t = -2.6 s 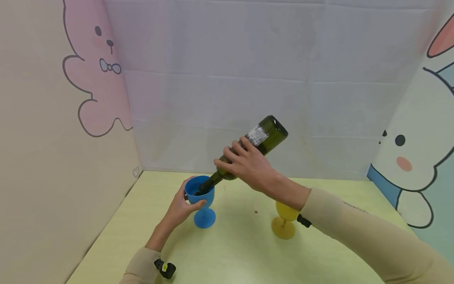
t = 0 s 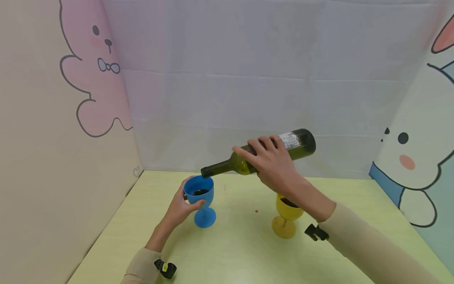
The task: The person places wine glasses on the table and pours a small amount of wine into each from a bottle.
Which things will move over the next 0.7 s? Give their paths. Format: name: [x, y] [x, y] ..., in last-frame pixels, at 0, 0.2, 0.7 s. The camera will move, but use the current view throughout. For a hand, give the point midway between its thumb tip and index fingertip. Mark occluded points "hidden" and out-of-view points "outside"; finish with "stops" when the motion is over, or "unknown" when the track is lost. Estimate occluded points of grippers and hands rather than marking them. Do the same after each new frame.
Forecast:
green glass wine bottle: [265, 153] [269, 154] [284, 155]
right hand: [243, 154] [249, 154] [265, 155]

